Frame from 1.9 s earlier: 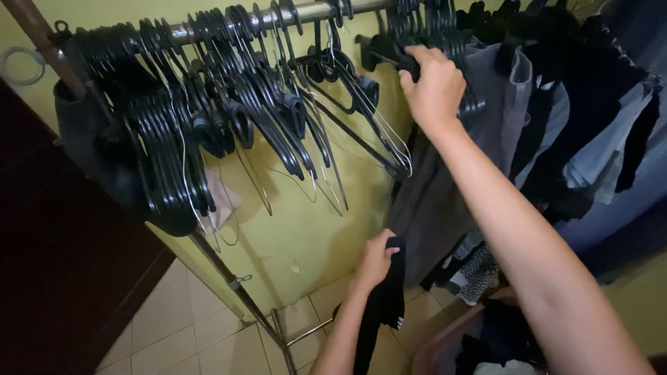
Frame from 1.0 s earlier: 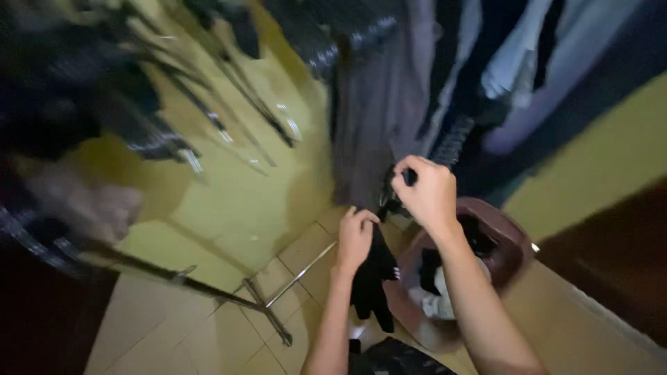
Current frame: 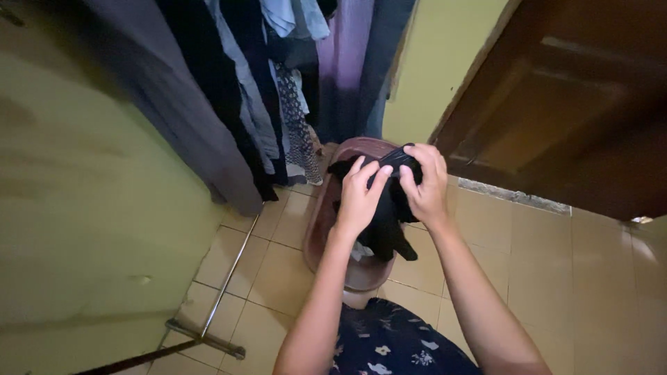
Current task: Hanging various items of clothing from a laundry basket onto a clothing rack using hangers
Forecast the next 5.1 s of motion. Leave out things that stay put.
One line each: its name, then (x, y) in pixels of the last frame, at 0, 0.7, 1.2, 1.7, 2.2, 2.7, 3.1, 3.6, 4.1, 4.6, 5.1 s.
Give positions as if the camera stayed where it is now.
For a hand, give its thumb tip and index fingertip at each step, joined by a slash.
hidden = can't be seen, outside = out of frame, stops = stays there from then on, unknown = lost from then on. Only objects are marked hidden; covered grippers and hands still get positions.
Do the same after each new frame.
black pants with white stripes: (386, 214) (372, 212) (386, 208) (396, 214) (388, 212) (383, 187) (361, 184) (372, 202) (368, 193) (385, 204) (407, 207)
black clip hanger with round sticker: (404, 159) (425, 154) (412, 161) (425, 150) (431, 143) (439, 124) (352, 94) (333, 108) (368, 124) (356, 146) (368, 152)
left hand: (390, 170)/(385, 170) (386, 165)/(395, 155) (396, 154)/(402, 150) (382, 142)/(382, 131) (405, 157)/(393, 146) (390, 140)/(371, 130) (310, 128)/(288, 127) (301, 136)/(285, 137) (328, 143)/(311, 138) (395, 154)/(394, 131) (411, 162)/(402, 138)
right hand: (402, 166)/(406, 148) (439, 156)/(426, 154) (413, 163)/(405, 161) (381, 177)/(408, 128) (384, 173)/(395, 134) (402, 184)/(415, 149) (415, 177)/(424, 160) (413, 204)/(399, 198) (409, 146)/(416, 127) (406, 169)/(412, 135) (412, 168)/(419, 144)

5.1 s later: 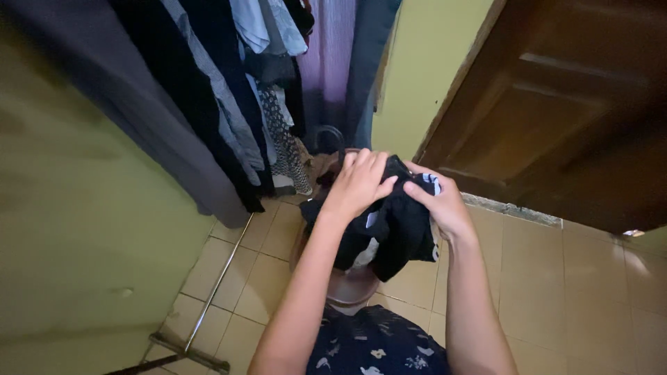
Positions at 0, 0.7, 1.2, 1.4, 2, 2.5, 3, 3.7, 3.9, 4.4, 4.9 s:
black pants with white stripes: (392, 227) (378, 228) (391, 227) (400, 227) (378, 250) (364, 240) (338, 242) (198, 245) (177, 240) (133, 225) outside
black clip hanger with round sticker: (352, 170) (354, 170) (359, 175) (366, 187) (366, 192) (353, 189) (312, 172) (196, 175) (190, 175) (128, 125) outside
left hand: (395, 180)/(387, 156) (382, 160)/(393, 145) (379, 186)/(391, 142) (392, 206)/(406, 156) (385, 207)/(405, 165) (376, 205)/(387, 143) (344, 192)/(358, 143) outside outside outside outside
right hand: (396, 187)/(403, 162) (394, 181)/(402, 173) (398, 202)/(405, 186) (406, 190)/(412, 178) (395, 209)/(406, 172) (387, 208)/(382, 172) (357, 192)/(352, 170) (244, 197)/(234, 180) (236, 196)/(226, 180) (180, 152)/(164, 129) outside

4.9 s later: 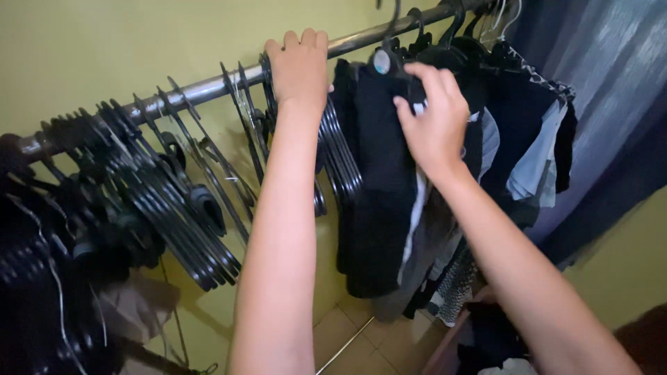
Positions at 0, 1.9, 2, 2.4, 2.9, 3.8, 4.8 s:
black pants with white stripes: (377, 182) (405, 178) stops
white long-sleeved printed shirt: (505, 368) (505, 368) (505, 368) (505, 368) (505, 368) (537, 308) outside
bunch of black plastic hangers: (327, 148) (304, 138) stops
right hand: (400, 102)/(407, 70) (463, 193)/(447, 169) (485, 214)/(468, 186) (560, 355)/(555, 317) outside outside outside/(661, 285)

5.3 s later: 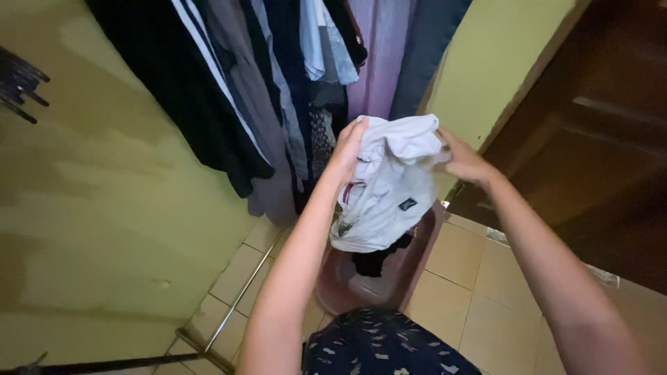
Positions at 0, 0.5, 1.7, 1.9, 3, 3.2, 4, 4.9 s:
white long-sleeved printed shirt: (384, 185) (383, 183) (399, 215) (396, 225) (375, 235) (375, 235) (379, 222) (385, 228)
left hand: (371, 118)/(374, 117) (378, 150)/(373, 134) (391, 181)/(391, 174) (393, 184)/(399, 183) (384, 193)/(364, 183) (377, 193)/(370, 178) (382, 179)/(376, 168) (382, 195)/(389, 187)
right hand: (428, 172)/(431, 128) (429, 123)/(423, 132) (423, 179)/(430, 180) (419, 190)/(424, 176) (398, 207)/(401, 200) (403, 192)/(408, 188) (402, 202)/(410, 182) (410, 212)/(406, 197)

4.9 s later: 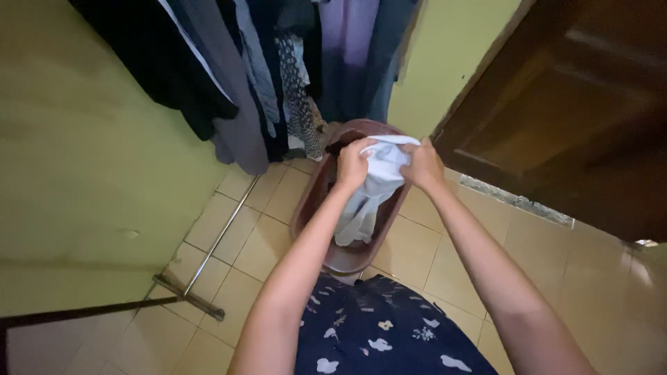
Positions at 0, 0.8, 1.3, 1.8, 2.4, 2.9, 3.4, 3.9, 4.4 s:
left hand: (371, 150)/(379, 140) (380, 151)/(365, 132) (373, 133)/(380, 134) (373, 140)/(369, 129) (382, 131)/(384, 132) (382, 115)/(390, 126) (361, 113)/(358, 130) (388, 138)/(379, 138) (388, 111)/(389, 123)
right hand: (401, 169)/(397, 151) (399, 127)/(402, 124) (388, 153)/(400, 138) (399, 137)/(404, 131) (401, 158)/(404, 133) (401, 140)/(398, 148) (404, 136)/(403, 138) (410, 136)/(409, 134) (400, 139)/(409, 129)

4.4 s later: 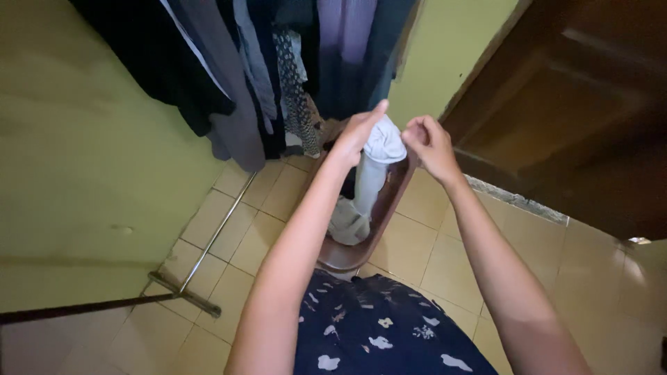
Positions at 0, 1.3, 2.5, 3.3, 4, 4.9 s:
white long-sleeved printed shirt: (369, 179) (402, 154) (378, 176) (358, 166) (292, 193) (186, 251)
left hand: (386, 105)/(387, 118) (365, 174)/(376, 152) (337, 168)/(339, 148) (349, 115)/(342, 91) (207, 158)/(211, 153) (148, 199)/(149, 202)
right hand: (399, 134)/(407, 124) (440, 106)/(447, 80) (392, 142)/(390, 122) (412, 153)/(416, 144) (348, 87)/(347, 88) outside

